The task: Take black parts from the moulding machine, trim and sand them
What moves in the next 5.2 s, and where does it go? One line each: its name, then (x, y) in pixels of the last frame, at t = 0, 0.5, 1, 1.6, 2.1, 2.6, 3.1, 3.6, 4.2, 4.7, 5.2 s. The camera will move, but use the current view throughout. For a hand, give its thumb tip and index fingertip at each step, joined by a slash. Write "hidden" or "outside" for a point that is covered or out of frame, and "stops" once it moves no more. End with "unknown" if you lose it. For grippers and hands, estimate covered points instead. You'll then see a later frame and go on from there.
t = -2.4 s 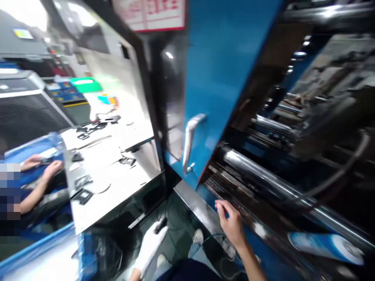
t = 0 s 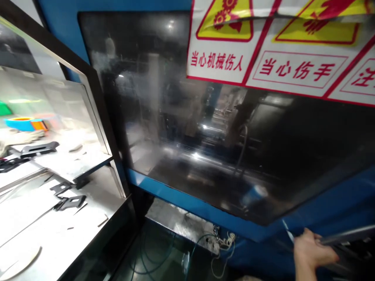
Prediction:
thin trimming knife: hidden hidden (43, 230) (33, 241) outside outside outside outside outside outside outside

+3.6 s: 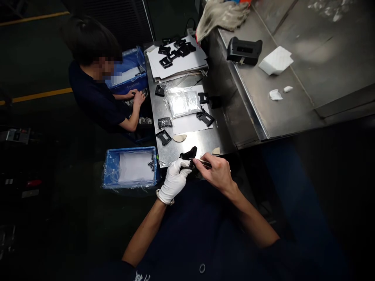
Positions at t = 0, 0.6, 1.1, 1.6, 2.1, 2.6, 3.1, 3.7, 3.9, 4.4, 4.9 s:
black moulded plastic part: (189, 156) (191, 163) (188, 164) (194, 172) (184, 165) (189, 167) (188, 172) (183, 169) (185, 171) (184, 170) (181, 168)
thin trimming knife: (202, 162) (215, 155) (209, 170) (203, 182) (204, 178) (209, 187) (202, 184) (197, 186) (197, 181) (204, 177) (197, 185)
left hand: (189, 167)/(189, 167) (189, 172)/(189, 174) (187, 172)/(187, 174) (194, 176)/(193, 173) (179, 169)/(180, 163) (183, 168)/(176, 159) (197, 177)/(186, 162) (195, 177)/(185, 162) (196, 177)/(187, 162) (196, 177)/(184, 160) (194, 174)/(181, 158)
right hand: (195, 161)/(202, 165) (203, 150)/(210, 156) (195, 164)/(202, 168) (194, 174)/(192, 167) (196, 168)/(195, 170) (195, 171)/(205, 176) (198, 170)/(200, 177) (191, 179)/(196, 182) (192, 175)/(198, 180) (199, 167)/(201, 170) (191, 179)/(195, 181)

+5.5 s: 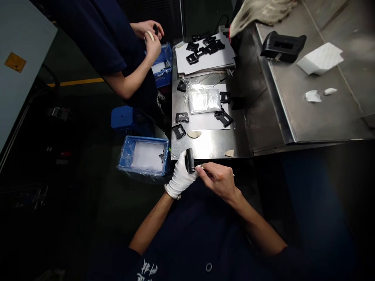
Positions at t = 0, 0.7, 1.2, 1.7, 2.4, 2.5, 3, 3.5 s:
black moulded plastic part: (190, 161) (181, 169) (180, 173) (187, 169) (188, 170) (188, 169) stops
thin trimming knife: (205, 168) (214, 144) stops
beige wedge-shaped sanding block: (230, 153) (229, 154) (228, 154) (221, 160) (216, 175) (216, 172) (214, 172) (208, 172)
left hand: (202, 167)/(191, 152) (181, 173)/(184, 157) (183, 170)/(188, 161) (189, 169)/(193, 157) (194, 169)/(195, 163) (195, 169)/(195, 161) (196, 170)/(197, 155) (194, 167)/(194, 154)
right hand: (198, 168)/(202, 173) (218, 142)/(219, 137) (225, 154)/(230, 150) (218, 163)/(219, 162) (210, 181)/(215, 175) (211, 178)/(211, 169) (205, 175)/(212, 176) (209, 180)/(209, 175)

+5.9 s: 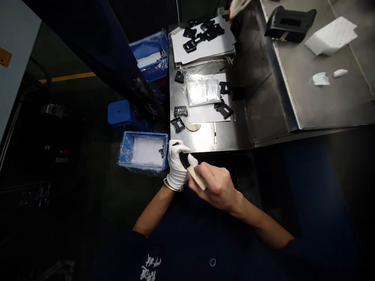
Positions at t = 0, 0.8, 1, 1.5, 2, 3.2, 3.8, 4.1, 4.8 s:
black moulded plastic part: (184, 160) (191, 160) (190, 159) (191, 155) (190, 156) (185, 149) (188, 150) (188, 150) (190, 153)
beige wedge-shaped sanding block: (197, 177) (202, 175) (202, 172) (200, 165) (200, 164) (199, 169) (200, 165) (199, 164) (200, 155)
left hand: (190, 154)/(188, 150) (196, 155)/(196, 151) (196, 155)/(196, 150) (195, 152)/(196, 149) (194, 151)/(195, 147) (192, 145)/(180, 131) (195, 147)/(188, 133) (196, 150)/(190, 134) (196, 153)/(191, 137)
right hand: (189, 173)/(194, 176) (195, 171)/(198, 172) (195, 168)/(199, 170) (194, 165)/(199, 168) (193, 162)/(199, 166) (193, 168)/(199, 171) (193, 163)/(199, 167) (193, 163)/(199, 165) (194, 154)/(200, 157)

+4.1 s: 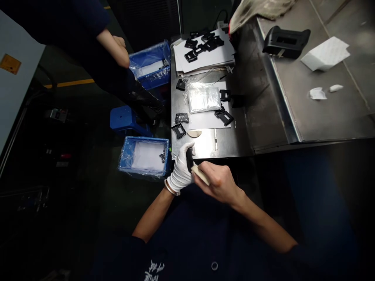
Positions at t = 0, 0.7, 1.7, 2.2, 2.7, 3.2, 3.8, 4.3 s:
black moulded plastic part: (190, 159) (191, 163) (187, 160) (189, 162) (188, 157) (180, 153) (180, 153) (178, 157)
beige wedge-shaped sanding block: (201, 175) (202, 166) (205, 178) (200, 177) (199, 175) (198, 179) (206, 166) (225, 146)
left hand: (198, 160)/(191, 144) (198, 163)/(193, 148) (197, 163)/(193, 144) (197, 162)/(194, 145) (196, 155)/(194, 142) (190, 152)/(179, 136) (193, 155)/(180, 138) (194, 160)/(176, 141)
right hand: (194, 174)/(200, 176) (195, 165)/(201, 168) (200, 179)/(204, 179) (194, 175)/(202, 176) (192, 170)/(201, 173) (191, 176)/(197, 179) (200, 167)/(204, 169) (222, 145)/(224, 145)

